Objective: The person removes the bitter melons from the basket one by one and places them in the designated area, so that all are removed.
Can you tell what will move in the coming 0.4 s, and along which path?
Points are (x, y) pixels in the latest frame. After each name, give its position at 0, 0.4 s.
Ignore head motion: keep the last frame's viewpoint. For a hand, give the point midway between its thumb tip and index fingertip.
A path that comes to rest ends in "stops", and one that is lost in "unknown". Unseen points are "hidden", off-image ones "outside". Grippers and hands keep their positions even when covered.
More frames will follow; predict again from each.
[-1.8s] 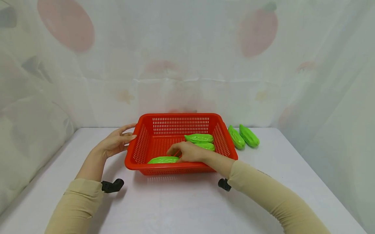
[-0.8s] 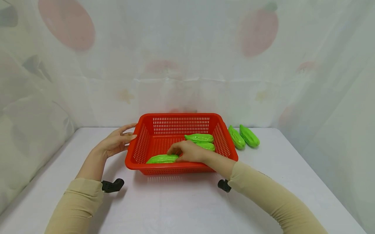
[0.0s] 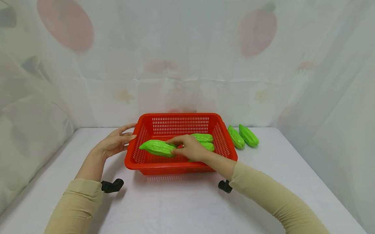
green bitter melon: (159, 148) (160, 140)
right hand: (163, 148) (165, 141)

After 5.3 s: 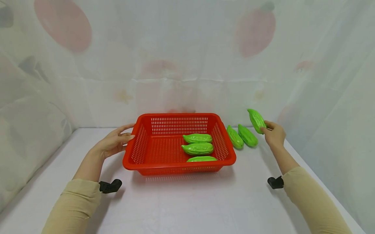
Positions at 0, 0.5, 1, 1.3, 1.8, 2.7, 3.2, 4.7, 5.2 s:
green bitter melon: (257, 121) (260, 125) (261, 129) (261, 131) (260, 134) stops
right hand: (261, 124) (264, 127) (264, 131) (264, 134) (264, 135) (264, 135) (264, 135) (261, 114) (247, 101)

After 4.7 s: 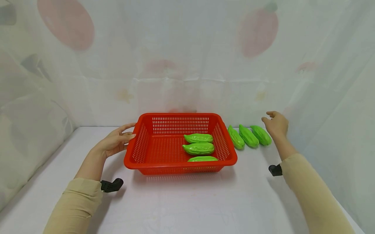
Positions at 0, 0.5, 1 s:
right hand: (263, 115) (249, 101) (235, 93)

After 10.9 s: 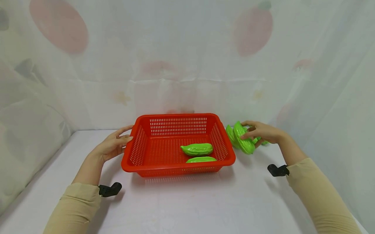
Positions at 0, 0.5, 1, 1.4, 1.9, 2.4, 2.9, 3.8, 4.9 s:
green bitter melon: (244, 138) (248, 147) (251, 157) (252, 162) (253, 165) stops
right hand: (238, 131) (242, 140) (243, 150) (243, 155) (243, 158) (244, 160) (244, 160) (244, 160) (240, 138)

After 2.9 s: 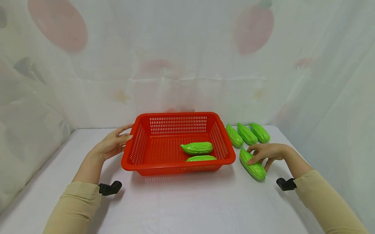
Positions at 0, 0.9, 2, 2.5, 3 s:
right hand: (244, 159) (244, 159) (241, 137) (228, 122) (213, 115)

